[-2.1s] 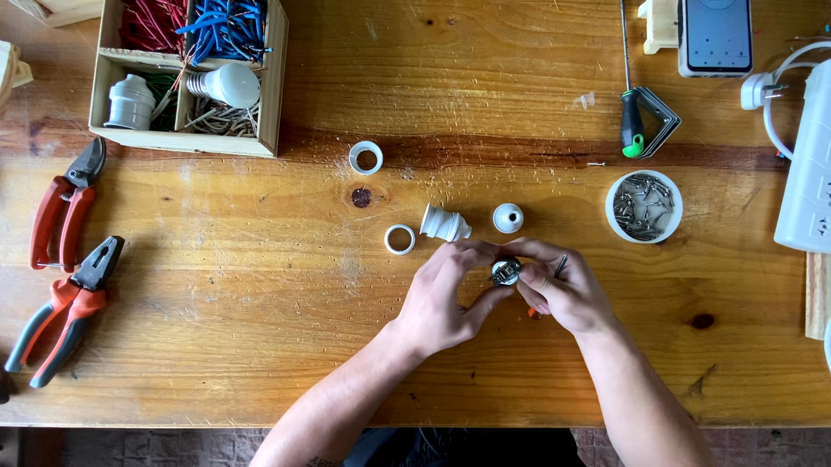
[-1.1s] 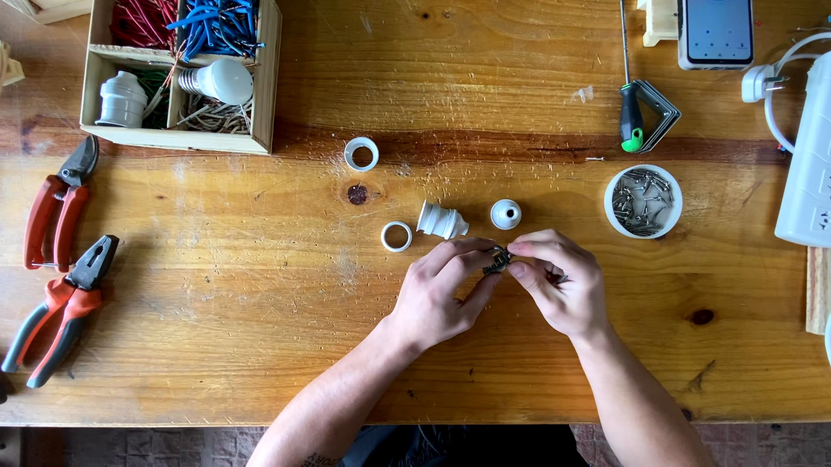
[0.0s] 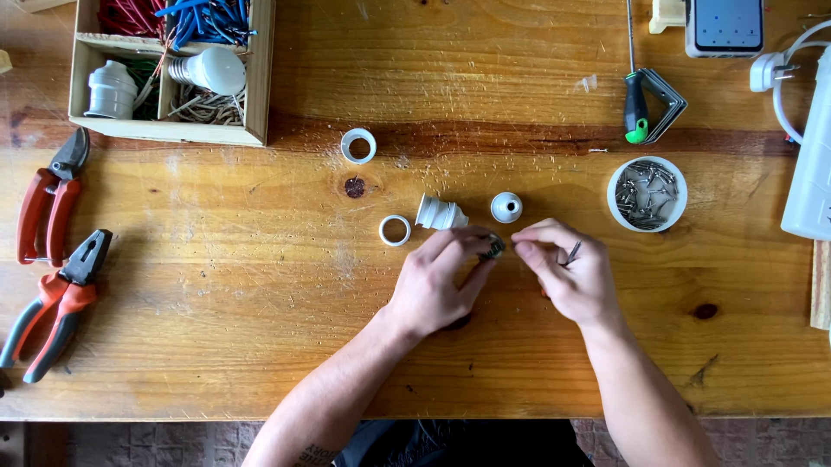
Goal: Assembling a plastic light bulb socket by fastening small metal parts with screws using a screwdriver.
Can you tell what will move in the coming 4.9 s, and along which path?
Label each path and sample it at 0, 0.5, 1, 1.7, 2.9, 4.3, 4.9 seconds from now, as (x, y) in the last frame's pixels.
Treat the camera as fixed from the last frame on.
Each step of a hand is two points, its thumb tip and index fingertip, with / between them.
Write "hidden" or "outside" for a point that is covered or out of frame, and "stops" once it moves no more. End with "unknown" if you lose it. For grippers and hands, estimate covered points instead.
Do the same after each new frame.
round black socket insert with metal terminals: (493, 246) (474, 226) (479, 235) (483, 246) (487, 249) (494, 257) (494, 257)
small red-handled screwdriver: (561, 269) (473, 330) (542, 303) (573, 265) (553, 287) (548, 294) (556, 296)
tiny metal screw: hidden hidden hidden (516, 252) (503, 255) (505, 264) (507, 263)
left hand: (491, 258)/(491, 245) (475, 237)/(470, 223) (477, 246)/(471, 231) (475, 257)/(479, 233) (480, 258)/(478, 234) (490, 266)/(485, 242) (487, 266)/(482, 246)
right hand: (524, 244)/(518, 241) (461, 327)/(459, 325) (504, 300)/(496, 293) (522, 254)/(519, 254) (510, 258)/(507, 260) (512, 265)/(509, 267) (518, 268)/(510, 270)

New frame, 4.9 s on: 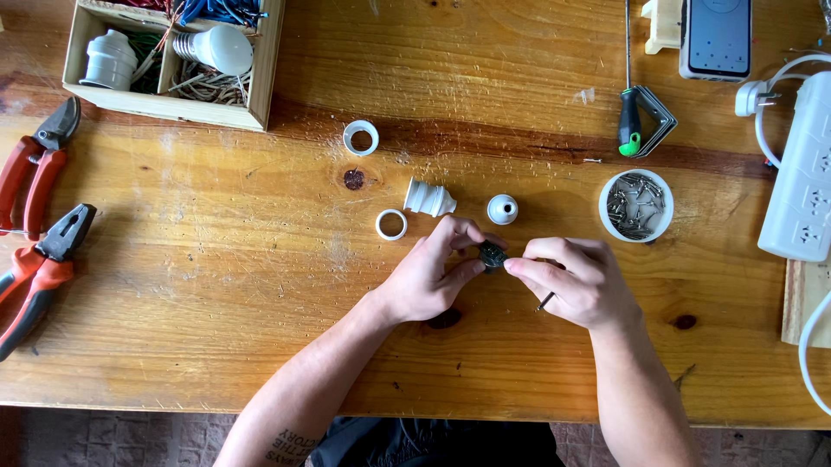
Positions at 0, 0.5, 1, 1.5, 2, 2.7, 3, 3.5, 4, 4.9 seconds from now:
round black socket insert with metal terminals: (491, 256) (493, 261) (494, 263) (496, 265) (496, 264) (495, 260) (494, 262) (495, 260) (500, 265) (503, 274)
small red-handled screwdriver: (551, 296) (560, 287) (562, 299) (557, 293) (566, 274) (551, 292) (560, 277) (565, 269) (559, 267) (560, 293)
left hand: (484, 264)/(480, 244) (488, 272)/(489, 246) (491, 272)/(488, 246) (492, 274)/(492, 250) (490, 274)/(490, 250) (488, 268)/(485, 244) (489, 271)/(487, 247) (488, 268)/(484, 249) (490, 266)/(495, 263) (499, 280)/(504, 262)

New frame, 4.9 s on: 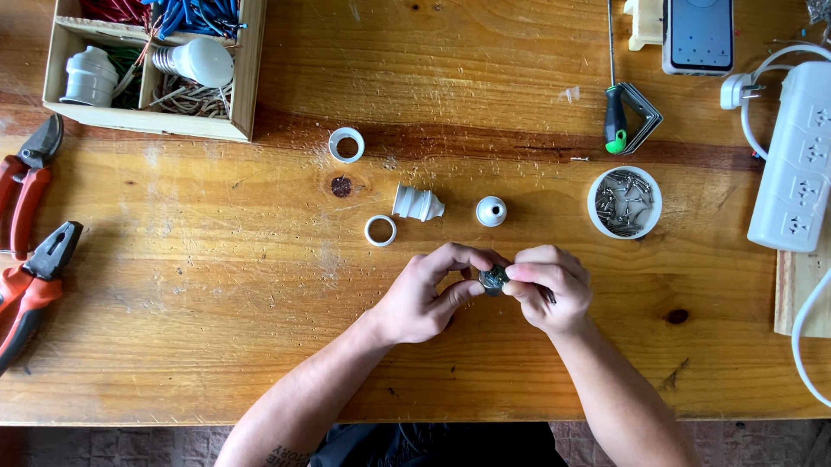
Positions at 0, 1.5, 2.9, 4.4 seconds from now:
round black socket insert with metal terminals: (492, 279) (474, 251) stops
small red-handled screwdriver: (549, 296) (530, 275) (532, 258) (539, 260)
left hand: (488, 285)/(492, 267) (466, 259)/(472, 241) (455, 253)/(473, 240) (464, 257)/(478, 245)
right hand: (502, 287)/(509, 270) (493, 252)/(484, 245) (545, 268)/(529, 249) (542, 275)/(540, 251)

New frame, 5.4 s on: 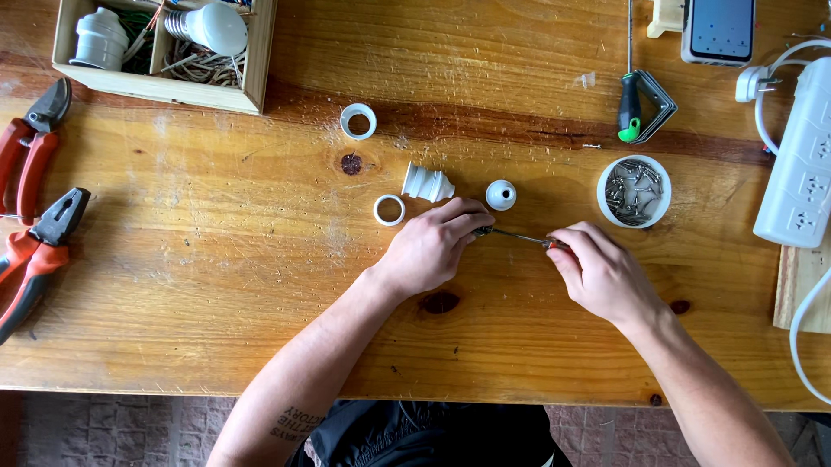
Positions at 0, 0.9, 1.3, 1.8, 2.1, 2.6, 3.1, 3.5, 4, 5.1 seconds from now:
small red-handled screwdriver: (547, 243) (546, 245) (546, 239) (550, 233) (539, 234) (547, 246) (510, 243) (504, 238) (497, 230) (559, 199)
left hand: (473, 235)/(489, 223) (473, 235)/(490, 221) (474, 236)/(491, 222) (475, 234)/(487, 219) (468, 226)/(480, 208) (466, 231)/(478, 201) stops
right hand: (546, 253)/(550, 235) (539, 248)/(543, 234) (537, 237)/(541, 228) (537, 231)/(548, 228) (525, 228)/(523, 221) (512, 231)/(501, 224) (492, 234)/(488, 235) (495, 232)/(489, 230) (494, 225)/(494, 226) (541, 206)/(530, 186)

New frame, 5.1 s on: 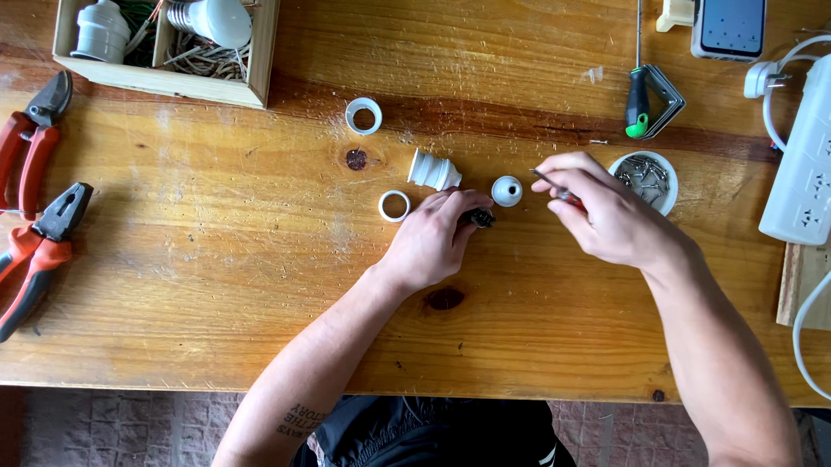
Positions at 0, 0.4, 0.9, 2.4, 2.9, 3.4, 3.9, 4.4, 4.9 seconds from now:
small red-handled screwdriver: (567, 196) (583, 188) (613, 189) (553, 234) (548, 235) (548, 233) (576, 226) (500, 218) (500, 218)
left hand: (473, 226)/(483, 198) (477, 236)/(486, 209) (468, 230)/(491, 204) (478, 226)/(491, 204) (479, 228)/(489, 203) (478, 227)/(488, 203) (480, 225)/(490, 204) (486, 230)/(489, 206) (468, 217)/(471, 216)
right hand: (549, 202)/(538, 182) (583, 213)/(579, 166) (628, 203)/(659, 189) (585, 246)/(608, 251) (573, 244)/(596, 249) (574, 245)/(596, 250) (599, 245)/(621, 247) (493, 275)/(484, 258) (476, 226)/(488, 199)

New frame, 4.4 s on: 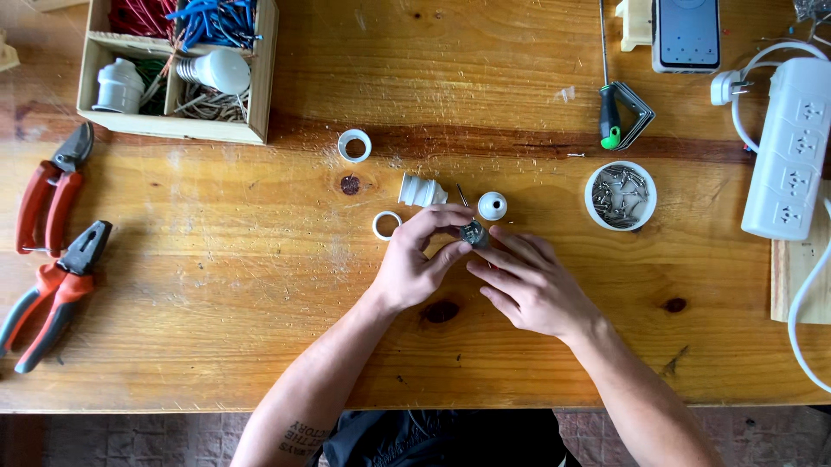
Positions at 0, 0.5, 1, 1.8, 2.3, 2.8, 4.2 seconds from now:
left hand: (469, 243)/(470, 221) (453, 232)/(456, 231) (467, 244)/(483, 244) (471, 249)/(478, 253) (476, 250)/(479, 252) (475, 251)/(478, 251) (470, 245)/(465, 212)
right hand: (483, 286)/(473, 270) (461, 240)/(470, 214) (486, 256)/(491, 213) (494, 251)/(495, 226) (493, 252)/(494, 229) (492, 253)/(493, 228) (510, 227)/(512, 218)

